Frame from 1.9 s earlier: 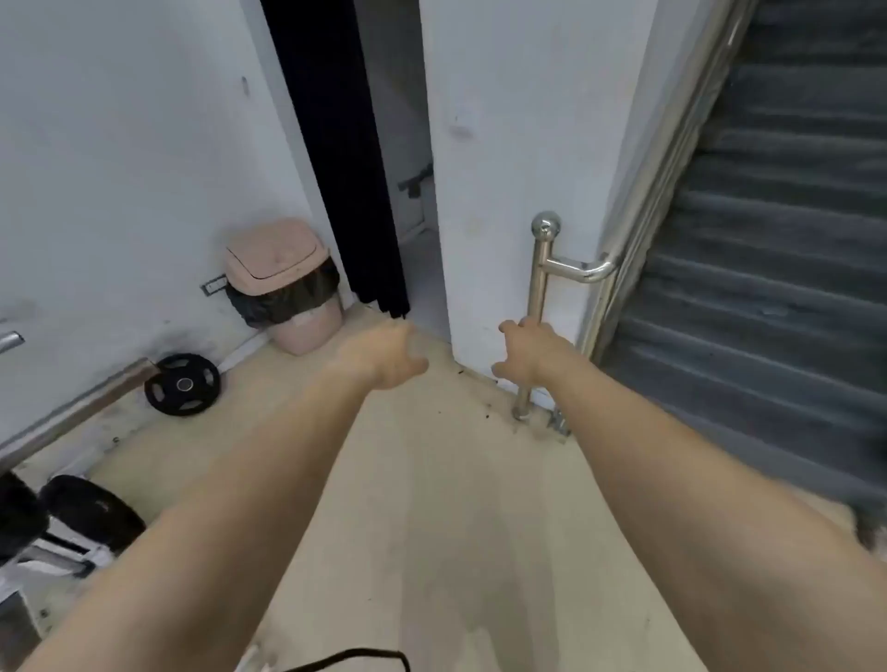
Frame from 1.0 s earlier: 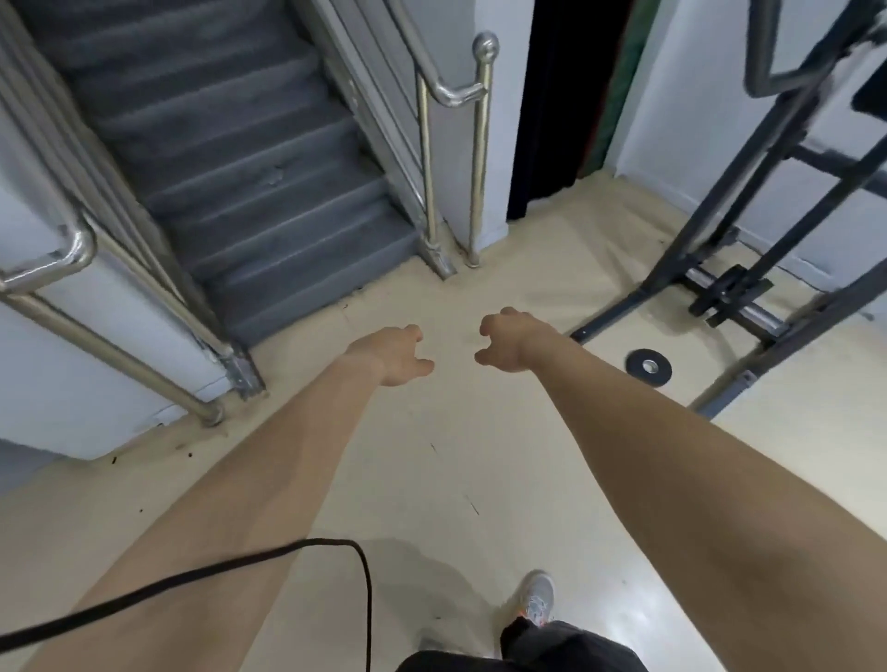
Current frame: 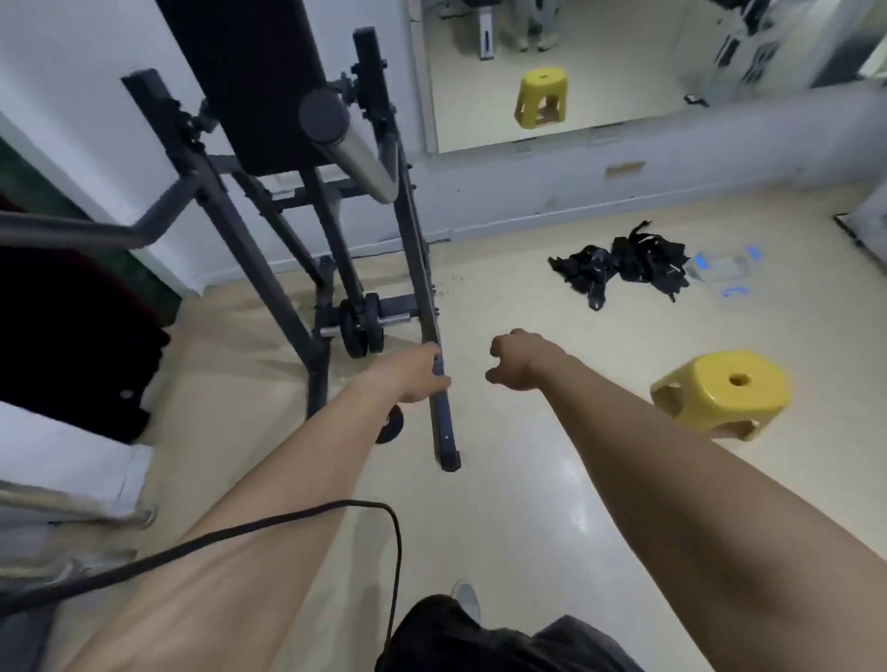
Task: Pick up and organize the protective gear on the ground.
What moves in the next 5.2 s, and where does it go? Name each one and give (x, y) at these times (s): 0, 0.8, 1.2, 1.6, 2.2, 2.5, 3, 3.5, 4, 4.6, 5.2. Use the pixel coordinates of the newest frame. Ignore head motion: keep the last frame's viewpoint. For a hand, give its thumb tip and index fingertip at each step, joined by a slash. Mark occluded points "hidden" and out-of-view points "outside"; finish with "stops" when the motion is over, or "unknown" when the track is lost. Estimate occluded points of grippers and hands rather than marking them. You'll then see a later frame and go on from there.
left hand: (448, 378)/(438, 352) (662, 184)/(648, 178) (675, 125)/(663, 126) (689, 91)/(674, 95) (707, 113)/(701, 115) (690, 150)/(677, 158) (652, 241)/(644, 244) (663, 255)/(653, 256) (661, 274)/(649, 274) (608, 275)/(599, 268) (622, 261)/(619, 260)
right hand: (488, 371)/(497, 352) (711, 189)/(717, 194) (725, 128)/(736, 121) (726, 79)/(727, 85) (734, 111)/(737, 113) (706, 145)/(705, 150) (666, 239)/(664, 242) (669, 251)/(669, 252) (672, 264)/(667, 263) (619, 275)/(614, 275) (628, 262)/(628, 261)

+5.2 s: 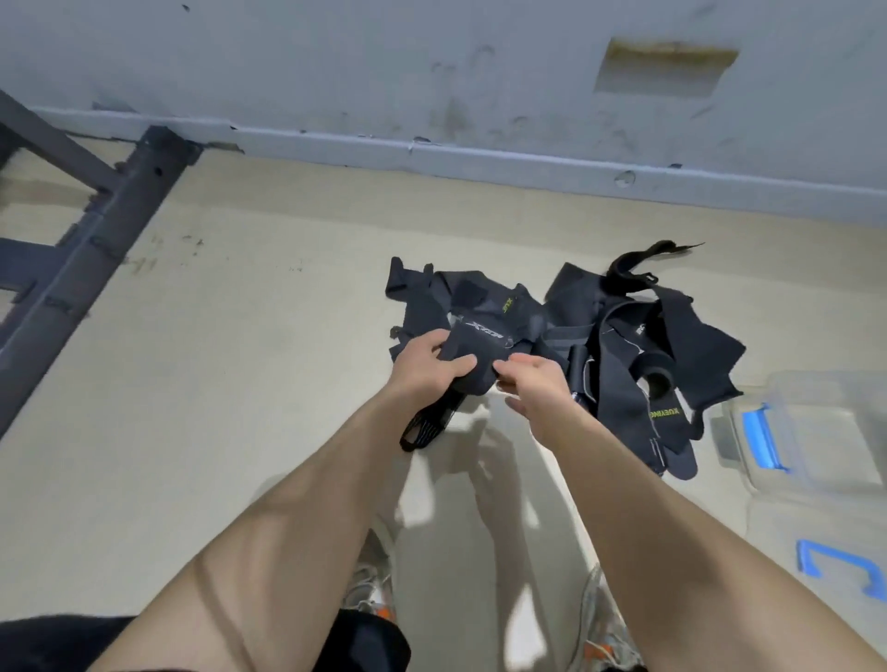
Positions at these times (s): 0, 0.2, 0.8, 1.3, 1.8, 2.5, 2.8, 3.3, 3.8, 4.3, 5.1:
black XTEP wrist wrap: (474, 349) (488, 355) (568, 435) (511, 452) (484, 484) (494, 459) (508, 474) (506, 468) (471, 472) (429, 450) (436, 464)
black ankle brace with yellow lettering: (499, 302) (499, 302) (499, 302) (499, 302) (499, 302) (499, 302) (528, 396) (518, 402) (572, 392) (521, 404) (550, 470)
left hand: (470, 359)/(467, 351) (490, 365)/(497, 350) (600, 472)/(584, 421) (509, 432)/(530, 439) (473, 470)/(483, 453) (482, 437)/(489, 431) (497, 443)/(510, 433) (490, 467)/(496, 462) (435, 466)/(444, 455) (402, 412)/(403, 414) (440, 411)/(444, 410)
right hand: (493, 368)/(503, 360) (517, 341)/(508, 350) (644, 389)/(610, 353) (557, 459)/(565, 488) (558, 493)/(543, 477) (609, 436)/(622, 430) (554, 448)/(542, 442) (512, 431)/(515, 431) (600, 395)/(596, 407) (526, 423)/(536, 409) (507, 335)/(524, 284)

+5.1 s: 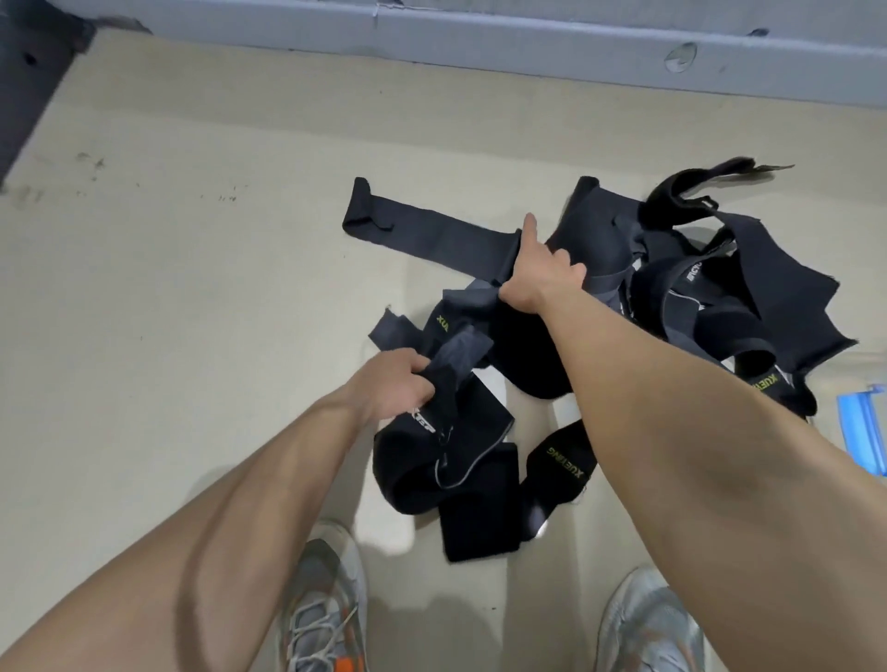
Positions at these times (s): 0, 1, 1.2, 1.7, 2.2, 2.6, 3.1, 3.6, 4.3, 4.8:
black XTEP wrist wrap: (416, 454) (510, 407) (514, 417) (479, 412) (425, 422) (250, 458) (135, 505) (420, 418) (488, 455) (466, 394)
black JINCYO wrist wrap: (443, 241) (534, 231) (570, 232) (546, 321) (550, 281) (482, 330) (318, 298) stops
black ankle brace with yellow lettering: (554, 464) (554, 464) (554, 464) (554, 464) (554, 464) (554, 464) (554, 423) (553, 367) (620, 421) (737, 359)
black strap with yellow diamond logo: hidden hidden hidden hidden hidden hidden hidden (587, 302) (585, 358) (571, 394)
left hand: (416, 396)/(421, 397) (490, 300)/(501, 270) (504, 292)/(497, 289) (449, 324)/(470, 282) (379, 333)/(425, 316) (184, 350)/(191, 336) (93, 371)/(86, 389) (420, 350)/(439, 351) (517, 420)/(524, 415) (456, 378)/(454, 369)
right hand: (508, 289)/(532, 217) (610, 227)/(601, 266) (689, 184)/(680, 241) (593, 243)/(605, 327) (609, 254)/(572, 227) (492, 314)/(418, 227) (286, 229)/(325, 195) (590, 366)/(585, 344) (570, 414)/(572, 361) (635, 439)/(628, 450)

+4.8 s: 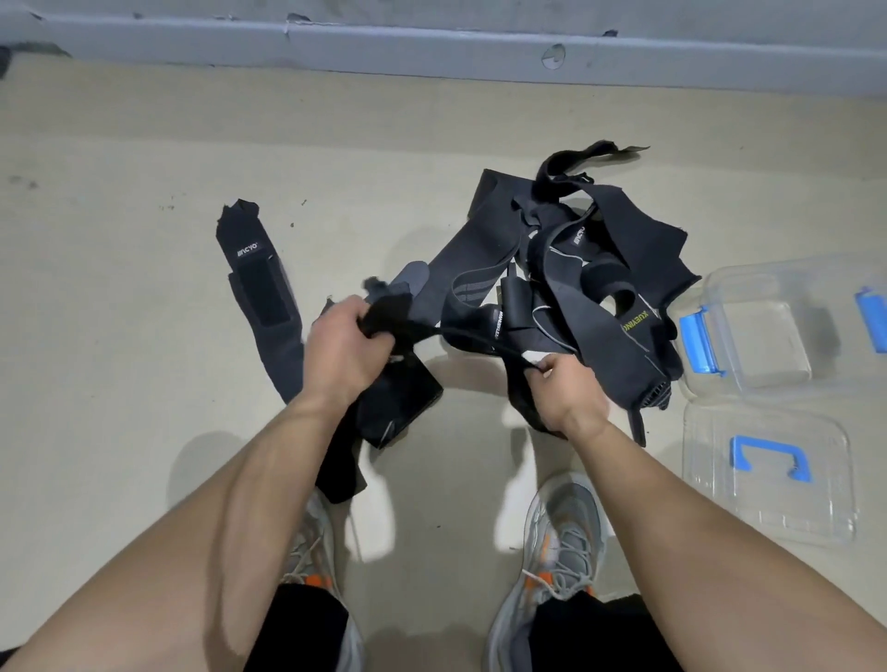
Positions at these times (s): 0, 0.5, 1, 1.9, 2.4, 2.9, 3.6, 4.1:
black XTEP wrist wrap: (388, 346) (414, 400) (430, 380) (433, 395) (421, 417) (409, 518) (379, 429) (406, 401)
black ankle brace with white trim: (610, 333) (610, 333) (610, 333) (552, 317) (564, 359) (581, 345) stops
black strap with yellow diamond logo: (471, 337) (467, 326) (483, 317) hidden hidden hidden hidden (480, 336)
left hand: (378, 335)/(375, 328) (426, 364)/(422, 361) (446, 347)/(431, 349) (412, 321)/(463, 316) (424, 346)/(438, 343) (411, 469)/(445, 475) (368, 355)/(378, 357) (413, 349)/(407, 361)
right hand: (530, 369)/(527, 379) (491, 387)/(479, 367) (525, 299)/(534, 283) (597, 219)/(587, 170) (534, 396)/(507, 398) (484, 360)/(478, 354) (468, 408)/(462, 411) (573, 356)/(584, 336)

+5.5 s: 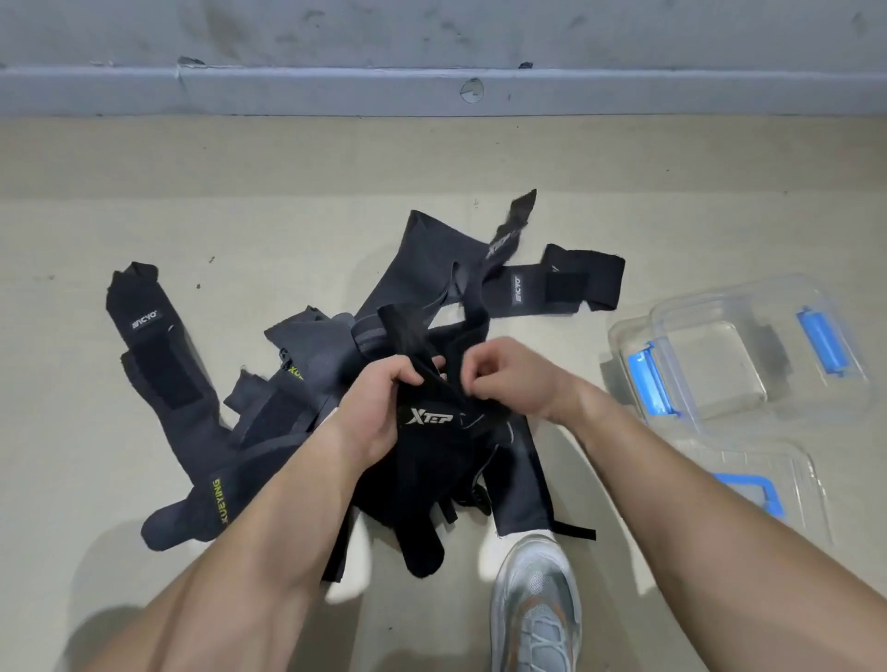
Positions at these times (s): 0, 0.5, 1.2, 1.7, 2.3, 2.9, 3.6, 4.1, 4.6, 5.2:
black XTEP wrist wrap: (427, 450) (402, 453) (369, 479) (379, 536) (416, 543) (397, 561) hidden hidden hidden hidden
black XTEP wrist wrap: (492, 260) (485, 272) (564, 398) (532, 384) (430, 361) (451, 376) hidden hidden hidden hidden
black JINCYO wrist wrap: (552, 285) (523, 303) (605, 336) (592, 371) (571, 424) stops
left hand: (420, 379)/(450, 376) (398, 386)/(408, 383) (476, 521)/(476, 520) (416, 500)/(412, 491) (433, 480)/(449, 470) (422, 510)/(443, 501) unknown
right hand: (477, 394)/(468, 397) (533, 318)/(525, 269) (560, 366)/(538, 364) (547, 366)/(547, 371) (462, 373)/(439, 346) (458, 330)/(475, 353) unknown

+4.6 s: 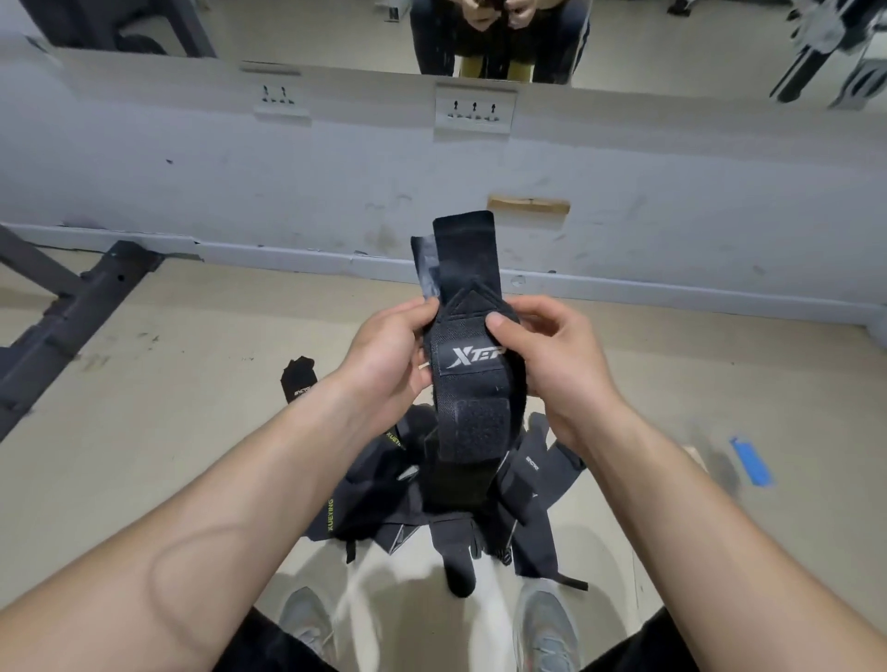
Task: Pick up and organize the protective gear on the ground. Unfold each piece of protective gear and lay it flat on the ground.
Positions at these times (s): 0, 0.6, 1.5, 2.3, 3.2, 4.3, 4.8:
black XTEP wrist wrap: (432, 367) (442, 421) (368, 421) (177, 515) (187, 517) (204, 510) (204, 510)
black XTEP wrist wrap: (477, 395) (469, 407) (370, 401) (177, 509) (185, 512) (203, 504) (203, 504)
black JINCYO wrist wrap: (299, 381) (299, 381) (299, 381) (299, 381) (290, 425) (428, 507) (470, 507)
left hand: (438, 307)/(466, 307) (456, 321)/(474, 321) (397, 451)/(390, 429) (201, 608)/(217, 593) (210, 584)/(193, 574) (429, 464)/(427, 437) (463, 476)/(467, 456)
right hand: (485, 316)/(488, 309) (465, 324)/(499, 329) (375, 317)/(363, 330) (164, 437)/(147, 431) (304, 433)/(329, 406) (465, 499)/(456, 512) (529, 474)/(546, 478)

